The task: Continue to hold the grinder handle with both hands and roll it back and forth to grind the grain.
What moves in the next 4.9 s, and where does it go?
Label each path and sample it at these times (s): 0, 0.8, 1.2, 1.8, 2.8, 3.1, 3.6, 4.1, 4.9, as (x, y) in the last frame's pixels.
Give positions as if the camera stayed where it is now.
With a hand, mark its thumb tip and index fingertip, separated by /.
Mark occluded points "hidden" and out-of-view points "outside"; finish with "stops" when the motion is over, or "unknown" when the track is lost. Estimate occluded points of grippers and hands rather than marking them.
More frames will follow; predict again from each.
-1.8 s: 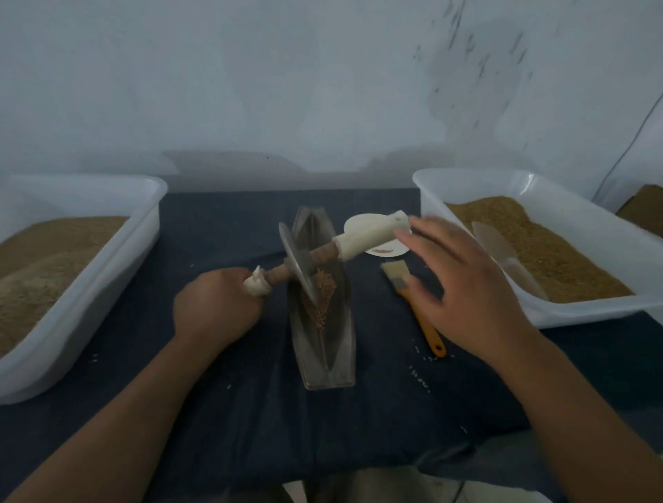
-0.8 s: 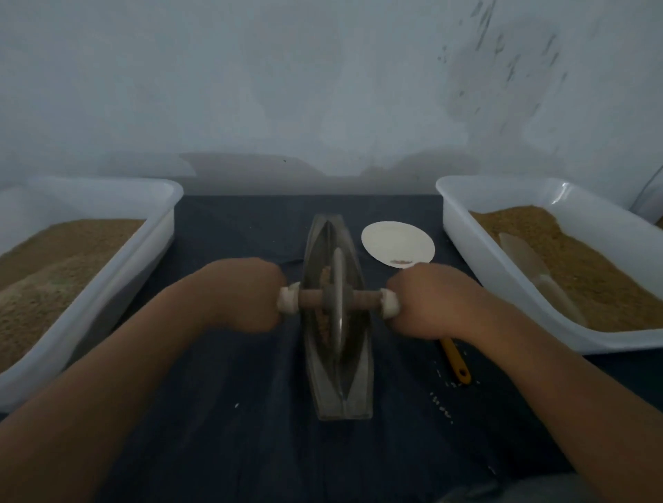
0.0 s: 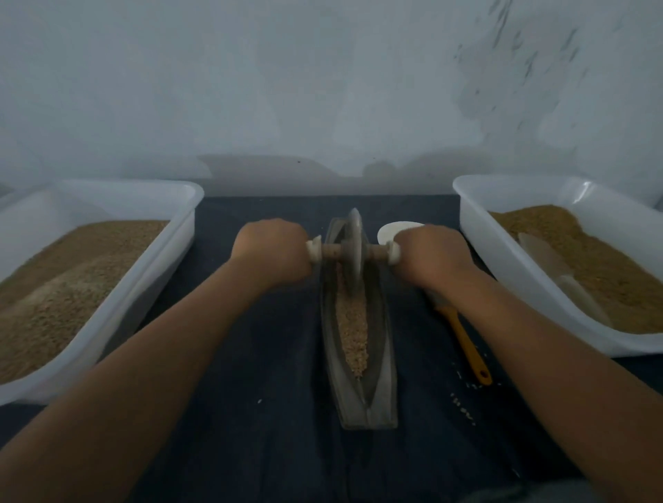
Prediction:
metal grinding wheel with wooden handles: (354, 252) (355, 289) (346, 255) (350, 261) (349, 251) (358, 309) (346, 311) (349, 307) (347, 259)
left hand: (306, 258)/(290, 260) (295, 306)/(279, 305) (303, 267)/(288, 270) (302, 272)/(288, 273) (305, 256)/(288, 259) (290, 311)/(270, 311) (282, 325)/(263, 325) (284, 315)/(267, 315) (301, 263)/(281, 267)
right hand: (396, 258)/(405, 264) (402, 292)/(418, 298) (395, 253)/(403, 258) (392, 264)/(403, 271) (393, 256)/(402, 262) (411, 336)/(405, 331) (410, 317)/(427, 316) (411, 317)/(428, 318) (394, 254)/(409, 266)

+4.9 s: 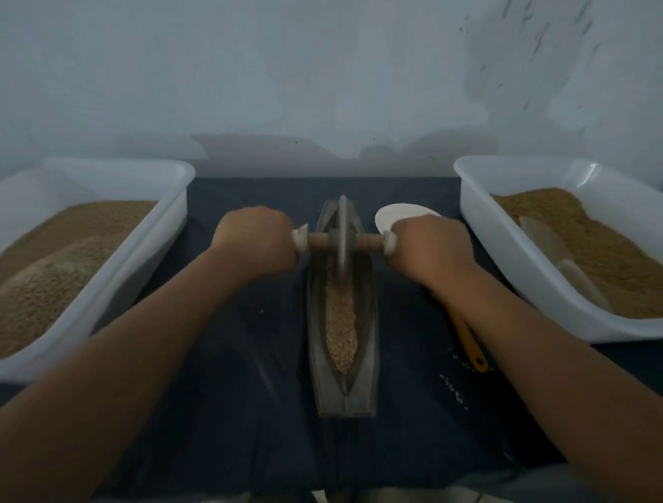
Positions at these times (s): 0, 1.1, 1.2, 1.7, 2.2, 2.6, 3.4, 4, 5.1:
metal grinding wheel with wooden handles: (343, 242) (348, 242) (350, 241) (349, 239) (346, 256) (345, 308) (350, 242) (343, 237) (343, 247)
left hand: (296, 245)/(275, 249) (294, 247)/(277, 249) (297, 243)/(281, 245) (296, 242)/(281, 245) (290, 263)/(272, 266) (276, 316)/(253, 315) (293, 245)/(281, 249) (294, 243)/(281, 250) (289, 253)/(277, 258)
right hand: (392, 237)/(407, 249) (395, 241)/(407, 252) (395, 242)/(407, 254) (395, 236)/(407, 251) (393, 247)/(409, 260) (410, 314)/(429, 317) (397, 240)/(408, 251) (391, 231)/(406, 242) (395, 236)/(410, 251)

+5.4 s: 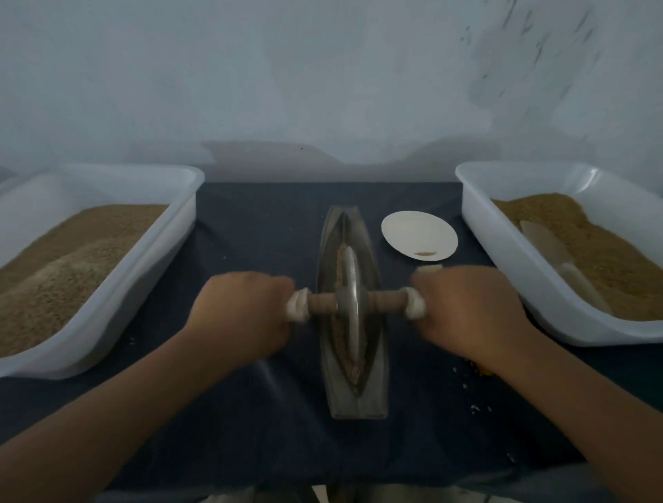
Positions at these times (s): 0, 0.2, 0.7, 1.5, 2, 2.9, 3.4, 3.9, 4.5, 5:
metal grinding wheel with wooden handles: (353, 303) (350, 269) (354, 301) (343, 247) (352, 276) (346, 247) (352, 242) (354, 291) (357, 299) (353, 307)
left hand: (283, 315)/(265, 312) (293, 275)/(275, 277) (283, 310)/(265, 309) (302, 246)/(282, 260) (290, 279)/(275, 283) (296, 250)/(284, 258) (300, 249)/(285, 248) (289, 297)/(270, 298) (289, 306)/(268, 306) (281, 316)/(262, 312)
right hand: (411, 304)/(430, 308) (399, 258)/(417, 274) (406, 301)/(428, 309) (399, 239)/(409, 249) (399, 268)/(422, 284) (396, 237)/(409, 250) (395, 243)/(409, 255) (403, 292)/(424, 300) (406, 295)/(432, 308) (402, 296)/(427, 312)

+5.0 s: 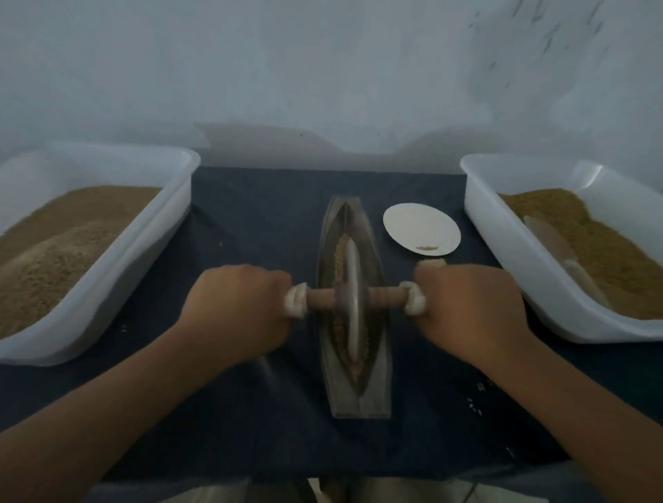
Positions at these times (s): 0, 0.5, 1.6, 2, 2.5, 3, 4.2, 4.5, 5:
metal grinding wheel with wooden handles: (353, 298) (357, 269) (351, 245) (348, 240) (360, 271) (352, 293) (356, 291) (351, 236) (355, 230)
left hand: (278, 306)/(259, 301) (291, 274)/(274, 273) (294, 254)/(278, 256) (299, 247)/(276, 251) (295, 271)/(273, 268) (282, 300)/(259, 298) (283, 301)/(262, 298) (296, 241)/(281, 244) (303, 230)/(286, 233)
right hand: (404, 287)/(428, 304) (403, 264)/(425, 279) (400, 237)/(414, 251) (396, 233)/(408, 245) (404, 272)/(425, 287) (410, 290)/(435, 302) (406, 285)/(431, 300) (400, 233)/(412, 247) (399, 233)/(410, 246)

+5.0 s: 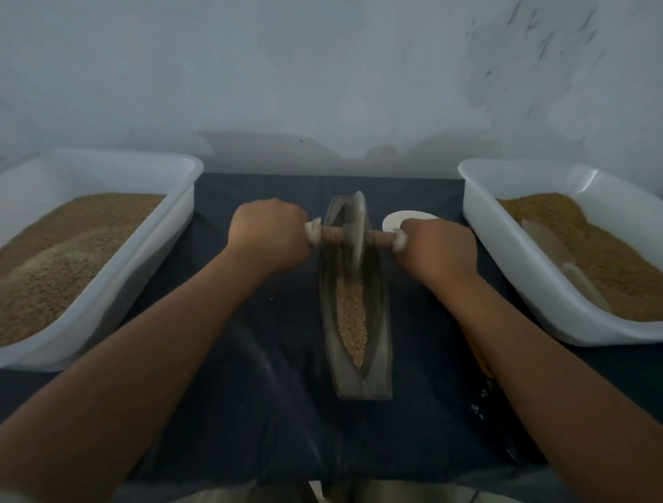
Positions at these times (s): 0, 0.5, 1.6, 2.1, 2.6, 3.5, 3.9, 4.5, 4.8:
metal grinding wheel with wooden handles: (356, 236) (352, 253) (358, 276) (360, 298) (352, 296) (354, 239) (361, 292) (354, 290) (354, 249)
left hand: (305, 236)/(288, 239) (298, 259)/(280, 265) (296, 283)/(274, 283) (293, 305)/(272, 308) (294, 301)/(270, 310) (306, 238)/(287, 245) (292, 300)/(273, 298) (292, 297)/(269, 304) (305, 249)/(284, 259)
right hand: (400, 238)/(410, 251) (396, 244)/(414, 258) (405, 268)/(429, 284) (417, 294)/(434, 303) (410, 294)/(430, 296) (398, 240)/(410, 248) (410, 285)/(432, 300) (403, 272)/(429, 290) (402, 246)/(415, 256)

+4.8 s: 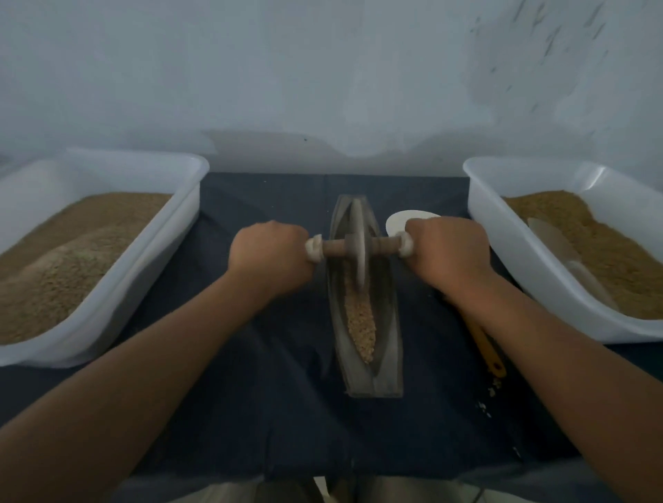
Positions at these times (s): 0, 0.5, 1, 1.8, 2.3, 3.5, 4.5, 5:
metal grinding wheel with wooden handles: (359, 247) (359, 238) (355, 241) (364, 278) (361, 253) (354, 256) (354, 232) (356, 250)
left hand: (310, 247)/(289, 257) (308, 240)/(291, 244) (311, 240)/(289, 250) (302, 284)/(282, 286) (307, 254)/(288, 263) (303, 259)/(285, 268) (305, 234)/(289, 242) (303, 253)/(286, 259)
right hand: (407, 244)/(420, 254) (406, 239)/(416, 248) (401, 230)/(416, 246) (408, 266)/(433, 281) (405, 244)/(422, 260) (406, 247)/(420, 258) (397, 224)/(410, 238) (403, 239)/(416, 254)

